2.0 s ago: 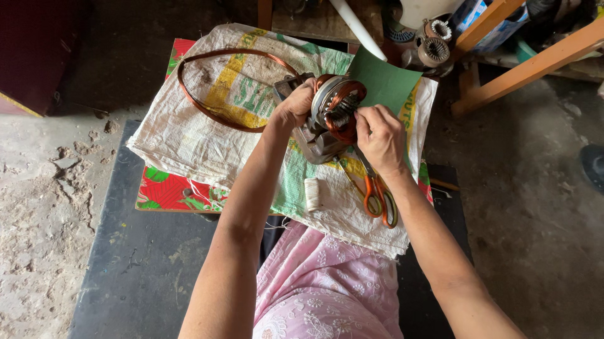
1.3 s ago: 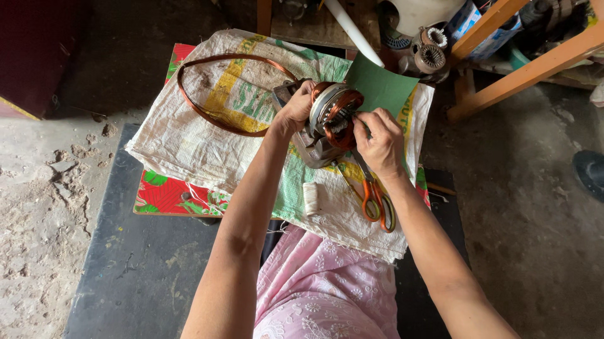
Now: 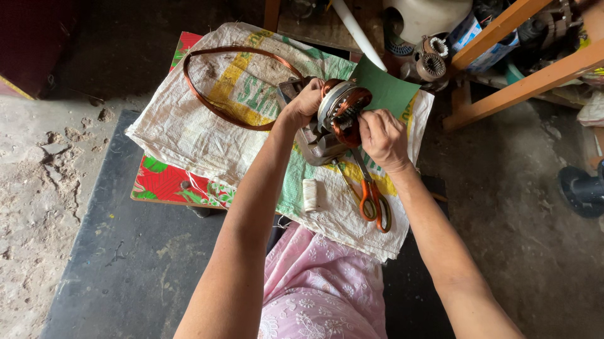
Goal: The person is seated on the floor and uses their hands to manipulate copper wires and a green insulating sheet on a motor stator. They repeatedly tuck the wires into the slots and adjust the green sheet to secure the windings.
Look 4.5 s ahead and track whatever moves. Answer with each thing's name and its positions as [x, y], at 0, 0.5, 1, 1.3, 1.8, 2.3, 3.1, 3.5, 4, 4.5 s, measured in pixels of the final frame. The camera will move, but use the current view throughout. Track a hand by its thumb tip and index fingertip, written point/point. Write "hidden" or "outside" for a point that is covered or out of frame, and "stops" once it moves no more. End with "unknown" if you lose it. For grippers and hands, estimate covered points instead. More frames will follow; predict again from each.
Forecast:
small green insulating strip: hidden hidden hidden hidden [363, 116] [362, 113] [362, 116] [366, 116] [391, 129] [417, 133]
left hand: [343, 88]/[344, 98] [343, 91]/[345, 96] [342, 90]/[344, 97] [342, 92]/[343, 98] [339, 89]/[340, 98] [338, 87]/[338, 97] [339, 89]/[341, 99] [337, 89]/[339, 98] [333, 91]/[337, 97] [333, 97]/[337, 98]
right hand: [364, 114]/[365, 114] [367, 113]/[366, 117] [368, 110]/[363, 115] [362, 115]/[364, 117] [365, 118]/[364, 114] [366, 113]/[367, 115] [360, 115]/[363, 113] [369, 116]/[371, 114] [398, 128]/[386, 127] [406, 137]/[415, 125]

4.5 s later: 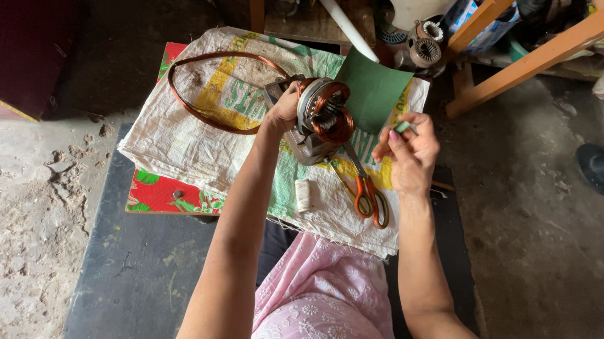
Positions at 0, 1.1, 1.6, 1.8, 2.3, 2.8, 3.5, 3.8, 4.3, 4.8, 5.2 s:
motor stator with copper windings: [325, 110] [325, 112] [351, 100] [342, 110] [329, 109] [336, 108] [340, 107] [341, 107] [339, 106] [337, 106] [341, 109]
small green insulating strip: [401, 127] [360, 153] [360, 153] [360, 153] [360, 153] hidden hidden hidden hidden hidden hidden
left hand: [320, 93]/[325, 94] [324, 92]/[329, 95] [296, 82]/[334, 69] [279, 115]/[321, 69] [301, 90]/[320, 79] [308, 92]/[322, 74] [312, 90]/[328, 75] [313, 90]/[329, 74] [312, 89]/[327, 74] [310, 89]/[326, 74] [315, 91]/[328, 77]
right hand: [392, 131]/[400, 118] [348, 94]/[328, 77] [373, 85]/[379, 56] [357, 95]/[365, 67] [363, 105]/[370, 76] [350, 119]/[363, 104] [353, 121]/[363, 102] [355, 119]/[365, 99] [363, 118]/[372, 102] [385, 125]/[390, 115] [365, 138]/[362, 112]

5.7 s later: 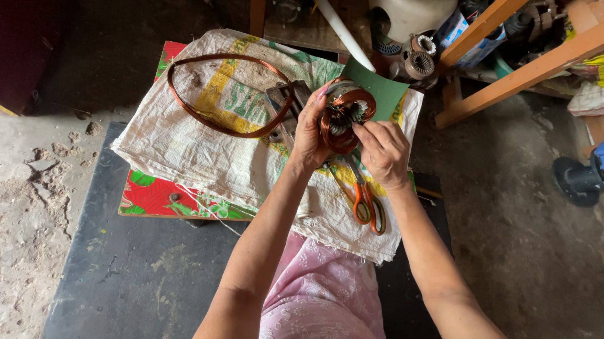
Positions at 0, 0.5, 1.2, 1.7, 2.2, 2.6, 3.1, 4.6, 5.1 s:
right hand: [368, 131]/[357, 124] [366, 135]/[357, 126] [365, 139]/[360, 125] [358, 131]/[361, 125] [357, 130]/[361, 126] [358, 130]/[362, 128] [361, 130]/[366, 127] [368, 134]/[370, 93] [372, 115]/[356, 68]

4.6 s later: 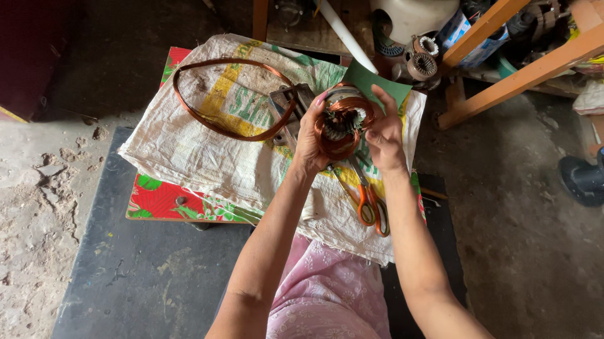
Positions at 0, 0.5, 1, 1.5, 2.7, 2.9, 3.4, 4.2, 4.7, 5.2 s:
motor stator with copper windings: [343, 120] [342, 124] [335, 126] [338, 125] [330, 125] [328, 125] [330, 123] [334, 125] [328, 123] [326, 124]
left hand: [321, 99]/[337, 86] [326, 97]/[345, 82] [337, 71]/[355, 87] [335, 68]/[310, 79] [341, 108]/[335, 93] [336, 109]/[326, 84] [333, 117]/[319, 86] [328, 116]/[331, 105] [324, 114]/[327, 103] [316, 120]/[316, 119]
right hand: [370, 134]/[373, 94] [373, 116]/[358, 70] [346, 125]/[364, 77] [347, 122]/[390, 88] [338, 154]/[343, 139] [327, 151]/[333, 138] [330, 149]/[335, 142] [329, 147]/[330, 145] [334, 146]/[334, 141] [330, 150]/[333, 143]

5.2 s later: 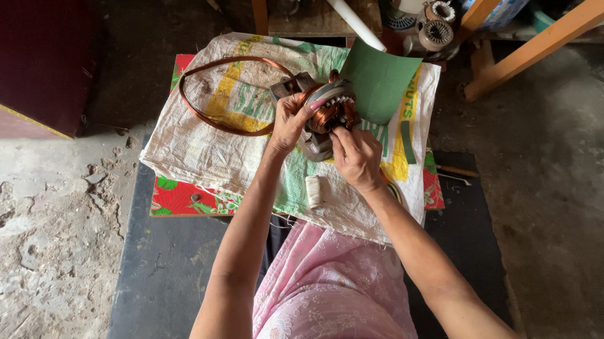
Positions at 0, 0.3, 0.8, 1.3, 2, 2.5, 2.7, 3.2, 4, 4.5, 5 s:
left hand: [318, 104]/[320, 104] [316, 103]/[320, 101] [316, 103]/[319, 100] [316, 101]/[320, 100] [318, 97]/[320, 101] [322, 99]/[323, 96] [321, 100]/[322, 96] [320, 99]/[321, 93] [322, 99]/[323, 90] [323, 99]/[324, 90] [325, 99]/[326, 95]
right hand: [335, 135]/[336, 127] [330, 135]/[335, 129] [337, 130]/[338, 129] [332, 134]/[335, 131] [336, 142]/[337, 130] [346, 114]/[358, 81] [346, 113]/[355, 84] [347, 110]/[353, 84] [341, 106]/[348, 78] [343, 105]/[342, 78] [340, 103]/[342, 77]

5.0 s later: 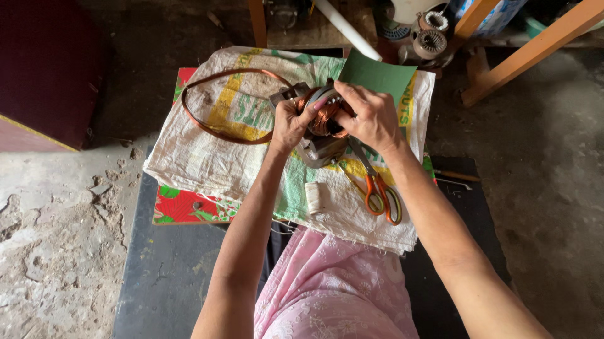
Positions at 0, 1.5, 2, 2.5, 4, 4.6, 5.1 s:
left hand: [321, 103]/[321, 99] [324, 109]/[323, 102] [321, 116]/[320, 101] [322, 113]/[321, 109] [324, 109]/[324, 100] [339, 111]/[321, 118] [331, 121]/[322, 117]
right hand: [335, 106]/[336, 81] [330, 140]/[335, 132] [335, 143]/[340, 136] [330, 145]/[337, 135] [332, 148]/[336, 131] [393, 151]/[382, 141] [323, 112]/[350, 96]

